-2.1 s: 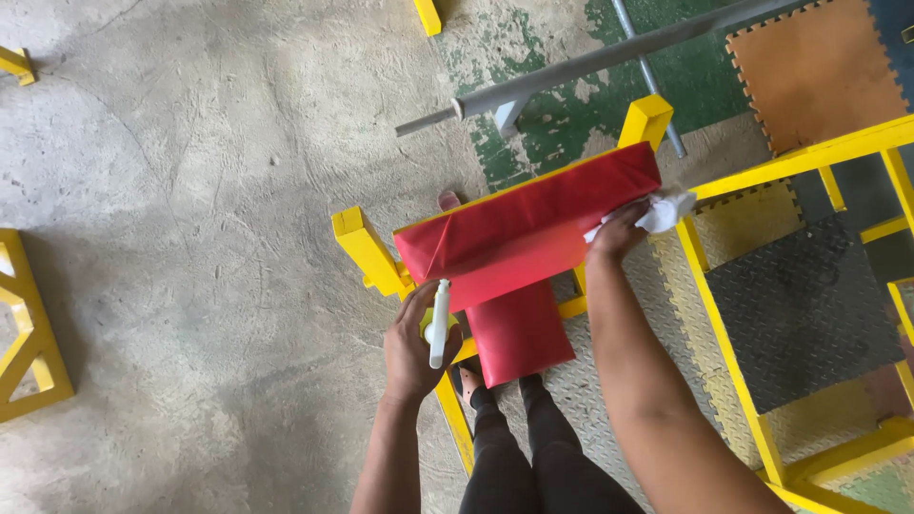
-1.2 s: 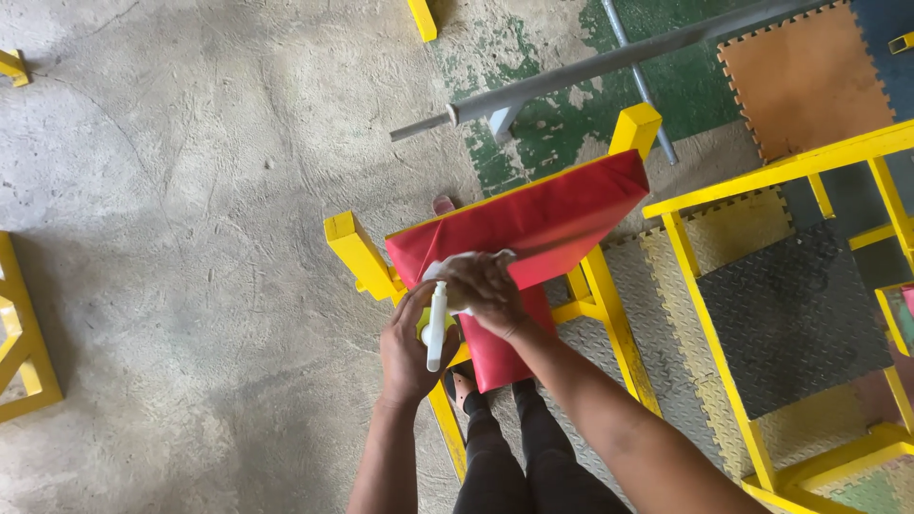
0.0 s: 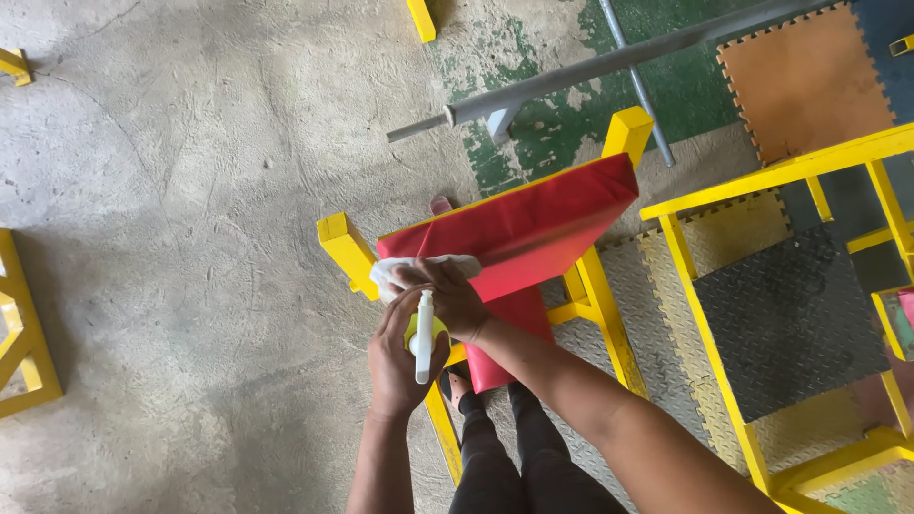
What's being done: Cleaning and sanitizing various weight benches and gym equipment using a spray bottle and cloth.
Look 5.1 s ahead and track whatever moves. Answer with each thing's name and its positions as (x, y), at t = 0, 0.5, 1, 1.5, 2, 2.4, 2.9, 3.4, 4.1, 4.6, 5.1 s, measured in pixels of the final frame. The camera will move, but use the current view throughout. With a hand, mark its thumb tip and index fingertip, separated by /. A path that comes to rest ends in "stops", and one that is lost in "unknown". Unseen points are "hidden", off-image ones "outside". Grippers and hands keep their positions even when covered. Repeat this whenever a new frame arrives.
yellow-green spray bottle with white trigger: (424, 336) (436, 328) (463, 312) (494, 304) (519, 310) (522, 310) (534, 316) (540, 322) (532, 317) (504, 315) (450, 305)
white cleaning cloth: (417, 274) (465, 254) (543, 221) (579, 196) (597, 166) (597, 158) (568, 192) (563, 196) (561, 205) (515, 223) (529, 190)
left hand: (444, 334)/(424, 287) (457, 330)/(437, 284) (483, 313)/(467, 267) (511, 304)/(497, 259) (536, 310)/(521, 264) (539, 308)/(522, 265) (551, 314)/(533, 271) (556, 319)/(536, 276) (549, 313)/(524, 275) (520, 309)/(495, 271) (460, 309)/(453, 267)
right hand: (407, 312)/(395, 283) (466, 270)/(443, 259) (543, 232)/(532, 212) (578, 208)/(582, 176) (595, 170)/(592, 153) (599, 164)/(601, 145) (567, 208)/(564, 180) (569, 215)/(565, 178) (568, 220)/(561, 193) (521, 243)/(506, 215) (524, 204)/(523, 179)

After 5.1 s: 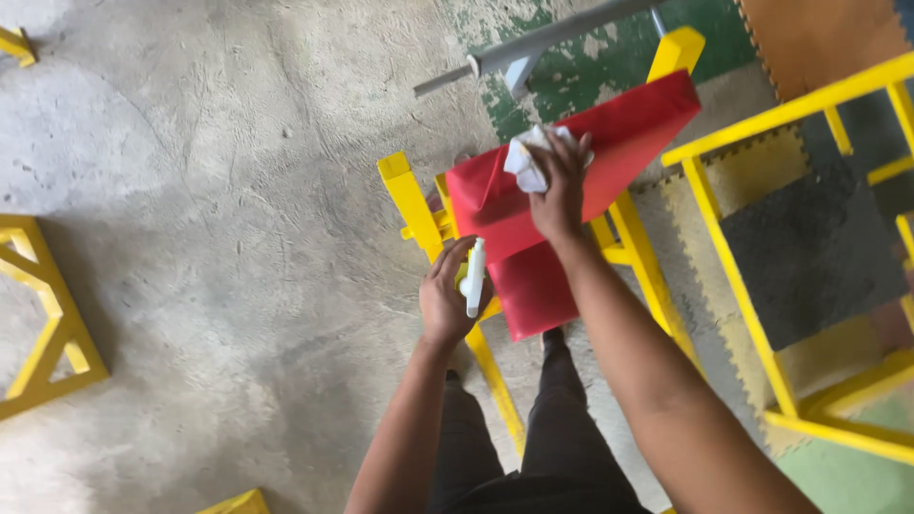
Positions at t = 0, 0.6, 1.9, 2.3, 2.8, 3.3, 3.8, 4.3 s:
yellow-green spray bottle with white trigger: (473, 278) (445, 279) (421, 268) (417, 254) (385, 237) (366, 197) (344, 171) (334, 157)
white cleaning cloth: (538, 157) (487, 187) (497, 192) (496, 207) (475, 221) (409, 169) (417, 202) (434, 169)
left hand: (483, 282)/(473, 241) (460, 283)/(448, 236) (440, 277)/(428, 227) (429, 263)/(430, 214) (400, 241)/(410, 199) (381, 209)/(395, 166) (356, 184)/(379, 152) (341, 170)/(371, 147)
right hand: (534, 172)/(532, 146) (493, 206)/(481, 176) (501, 212)/(485, 186) (496, 231)/(488, 202) (469, 236)/(468, 207) (404, 184)/(403, 164) (392, 181)/(404, 183) (416, 173)/(447, 169)

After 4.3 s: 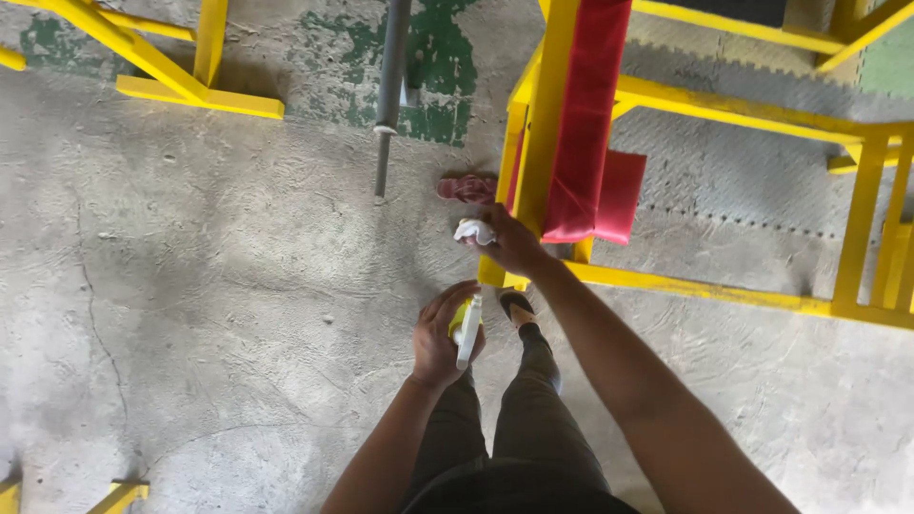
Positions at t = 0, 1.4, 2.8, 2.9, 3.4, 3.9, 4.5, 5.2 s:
yellow-green spray bottle with white trigger: (466, 328) (478, 330) (455, 292) (455, 285) (461, 251) (488, 214) (486, 155) (440, 86)
white cleaning cloth: (476, 233) (475, 277) (529, 220) (532, 220) (522, 202) (532, 210) (553, 217) (563, 81)
left hand: (477, 328)/(475, 291) (490, 328)/(492, 290) (467, 289)/(468, 250) (469, 279)/(472, 240) (474, 255)/(487, 215) (503, 219)/(519, 182) (497, 170)/(527, 135) (442, 105)/(475, 72)
right hand: (472, 251)/(481, 220) (487, 290)/(469, 269) (512, 234)/(526, 218) (514, 231)/(524, 220) (523, 233)/(528, 207) (520, 254)/(552, 223) (508, 250)/(551, 221) (549, 108)/(566, 76)

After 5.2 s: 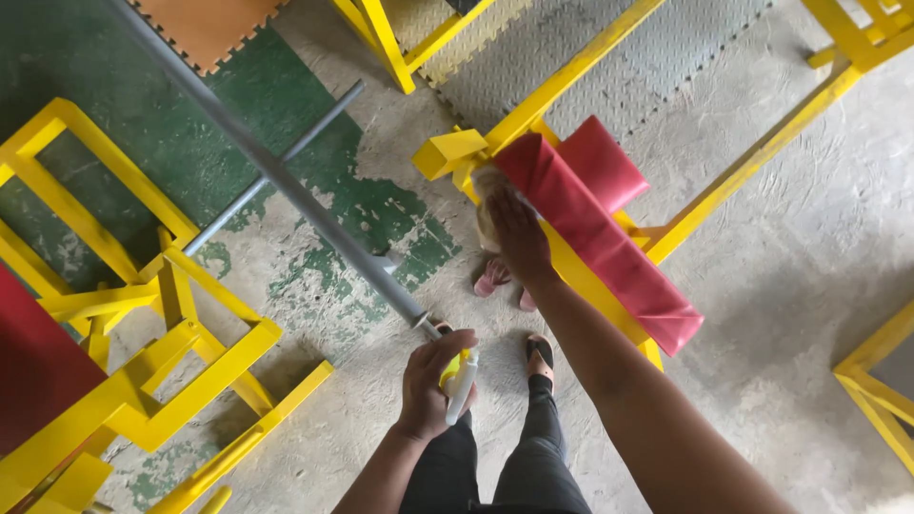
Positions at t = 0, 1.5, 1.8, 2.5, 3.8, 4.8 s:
yellow-green spray bottle with white trigger: (460, 378) (536, 340) (547, 338) (562, 337) (556, 329) (499, 331)
white cleaning cloth: (493, 204) (541, 260) (555, 277) (592, 292) (610, 307) (505, 200)
left hand: (472, 382)/(471, 344) (546, 347)/(561, 304) (555, 347)/(571, 303) (573, 342)/(587, 304) (571, 331)/(575, 291) (513, 330)/(513, 292)
right hand: (503, 231)/(492, 199) (566, 284)/(560, 254) (579, 297)/(572, 268) (609, 322)/(609, 297) (592, 321)/(611, 296) (499, 202)/(497, 175)

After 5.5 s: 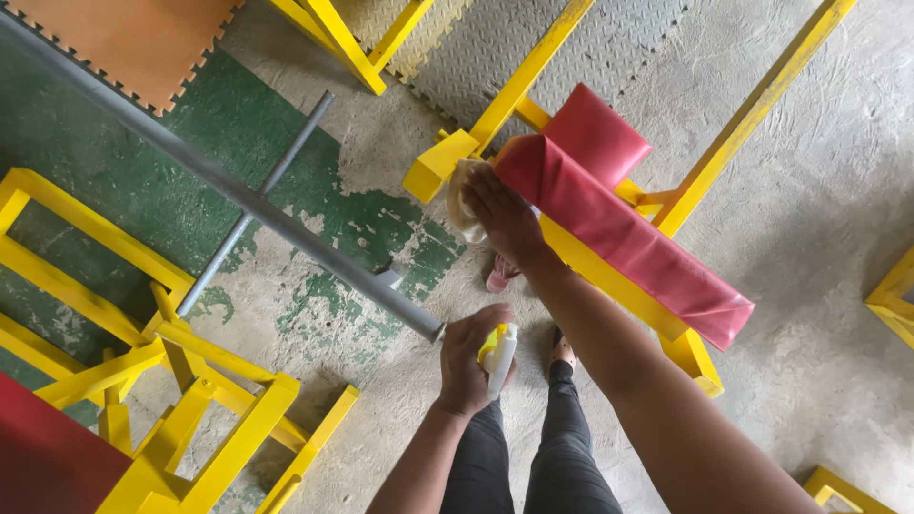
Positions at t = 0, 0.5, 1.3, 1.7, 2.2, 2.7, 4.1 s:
yellow-green spray bottle with white trigger: (497, 357) (506, 351) (536, 347) (546, 347) (557, 342) (558, 332) (568, 333)
white cleaning cloth: (474, 198) (507, 229) (591, 302) (601, 307) (585, 298) (589, 270) (610, 277)
left hand: (512, 356)/(508, 317) (521, 348)/(518, 309) (553, 348)/(554, 310) (561, 349)/(561, 309) (565, 345)/(569, 305) (559, 350)/(556, 322) (570, 348)/(575, 321)
right hand: (484, 215)/(465, 195) (517, 250)/(502, 222) (602, 321)/(596, 293) (611, 330)/(609, 299) (577, 305)/(568, 292) (603, 279)/(591, 263) (630, 282)/(613, 265)

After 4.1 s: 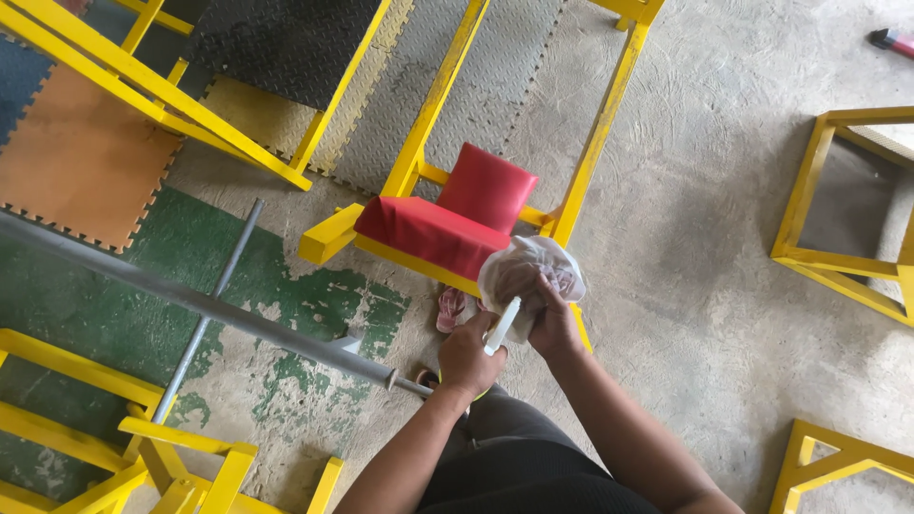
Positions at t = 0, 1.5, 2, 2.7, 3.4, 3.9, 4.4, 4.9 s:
yellow-green spray bottle with white trigger: (497, 331) (491, 336) (468, 350) (422, 371) (367, 395) (294, 375) (216, 318) (190, 245)
white cleaning cloth: (528, 277) (497, 273) (512, 272) (501, 281) (461, 300) (419, 284) (350, 260) (330, 283)
left hand: (501, 345)/(500, 320) (491, 345)/(489, 313) (476, 345)/(473, 316) (433, 362)/(425, 332) (380, 381)/(359, 352) (306, 361)/(284, 333) (229, 305)/(208, 277) (207, 240)/(196, 211)
right hand: (543, 277)/(530, 266) (506, 271)/(496, 265) (511, 254)/(499, 256) (493, 278)/(490, 270) (460, 304)/(454, 292) (423, 289)/(413, 272) (354, 277)/(351, 253) (338, 302)/(318, 294)

